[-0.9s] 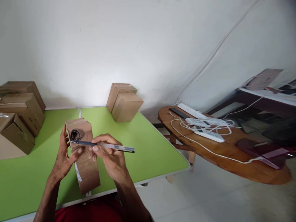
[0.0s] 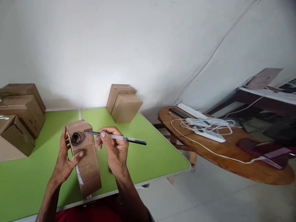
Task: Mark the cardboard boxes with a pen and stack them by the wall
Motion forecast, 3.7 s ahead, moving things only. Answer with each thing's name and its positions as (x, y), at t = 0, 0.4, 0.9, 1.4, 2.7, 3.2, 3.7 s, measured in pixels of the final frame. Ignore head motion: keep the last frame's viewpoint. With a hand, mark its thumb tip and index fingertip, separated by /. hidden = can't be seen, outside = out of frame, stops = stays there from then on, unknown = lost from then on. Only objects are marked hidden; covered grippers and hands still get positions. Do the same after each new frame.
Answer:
cardboard box with round hole and white label: (85, 158) (75, 155) (69, 148) (71, 150) hidden (72, 154) (71, 153)
black and clear pen: (115, 137) (134, 132) (94, 142) (92, 156) stops
smartphone: (119, 154) (119, 154) (119, 154) (118, 152) hidden (113, 145) (111, 150)
left hand: (83, 149)/(65, 126) (74, 147)/(63, 130) (69, 144)/(57, 132) (70, 146)/(59, 130) unknown
right hand: (101, 131)/(98, 135) (113, 130)/(106, 133) (90, 150)/(92, 152) (107, 159)/(117, 151) (68, 171)/(65, 141) (112, 143)/(105, 138) (108, 146)/(109, 150)

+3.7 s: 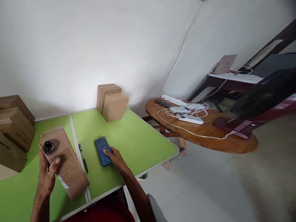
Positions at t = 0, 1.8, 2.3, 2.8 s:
cardboard box with round hole and white label: (65, 162) (126, 125) (119, 108) hidden
left hand: (59, 153)/(49, 139) (114, 106)/(125, 118) unknown
right hand: (102, 148)/(104, 152) (145, 129)/(133, 123) (117, 117)/(119, 118) unknown

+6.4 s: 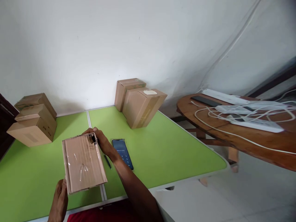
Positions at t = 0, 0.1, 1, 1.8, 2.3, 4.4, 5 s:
black and clear pen: (107, 160) (107, 160) hidden hidden hidden (105, 148) (107, 175)
taped cardboard box with torn corner: (84, 162) (86, 167) (87, 181) (91, 188) (90, 191) (82, 181) (87, 186)
right hand: (93, 126)/(83, 140) (92, 126)/(81, 141) (86, 152)/(83, 142) (91, 153)/(84, 149) (91, 162)/(85, 145) (104, 151)/(106, 154) (99, 160)/(95, 159)

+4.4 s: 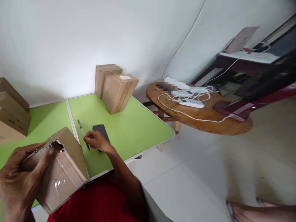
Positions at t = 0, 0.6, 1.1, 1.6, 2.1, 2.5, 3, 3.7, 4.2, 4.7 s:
black and clear pen: (84, 135) hidden hidden hidden (77, 129) (79, 130) stops
smartphone: (101, 134) (101, 134) (101, 134) (101, 134) (101, 134) (101, 134) (98, 136) (104, 144) hidden (75, 171)
taped cardboard box with torn corner: (58, 171) (65, 173) (65, 172) (65, 173) (62, 174) (62, 171) (65, 173) (64, 174) (62, 180) (57, 188)
left hand: (53, 146)/(42, 145) (47, 149)/(54, 144) (48, 150)/(55, 144) (47, 149)/(55, 145) (60, 150)/(52, 146) (58, 151)/(51, 147) (59, 150)/(53, 146) (58, 148)/(53, 146) (53, 145)/(53, 145) (52, 149)/(52, 147)
right hand: (85, 139)/(87, 142) (74, 146)/(71, 147) (72, 148)/(70, 152) (90, 139)/(93, 147) (79, 134)/(81, 135) (83, 134)/(87, 131) (93, 143)/(102, 135) (105, 147)/(104, 142) (103, 177)/(85, 141) (90, 178)/(83, 146)

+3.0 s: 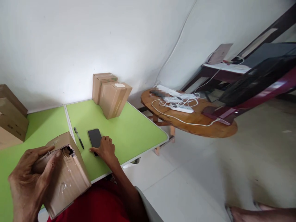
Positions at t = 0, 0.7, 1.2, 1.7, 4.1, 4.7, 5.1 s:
smartphone: (96, 140) (101, 147) (89, 167) (75, 169) (97, 144) stops
taped cardboard box with torn corner: (65, 176) (64, 178) (61, 183) (56, 191) (55, 141) (82, 124) (102, 112)
left hand: (59, 153)/(53, 149) (58, 152)/(53, 150) (54, 148)/(53, 149) (52, 153)/(52, 151) (46, 152)/(47, 147) unknown
right hand: (92, 148)/(100, 140) (102, 151)/(102, 146) (100, 174)/(84, 144) (88, 179)/(81, 150) (65, 152)/(74, 122) unknown

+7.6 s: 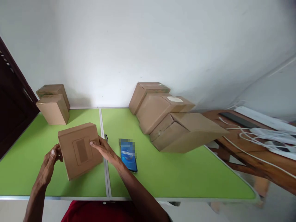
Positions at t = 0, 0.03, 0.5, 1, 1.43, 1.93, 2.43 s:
flat printed cardboard box with round hole: (80, 150) (83, 152) (85, 160) (88, 157) (97, 150) (96, 156) (94, 164)
right hand: (88, 142)/(90, 142) (90, 140)/(94, 143) (98, 140)/(95, 149) (93, 158)/(90, 141) (106, 149)/(106, 136) (110, 152)/(104, 135) (101, 150)/(97, 139)

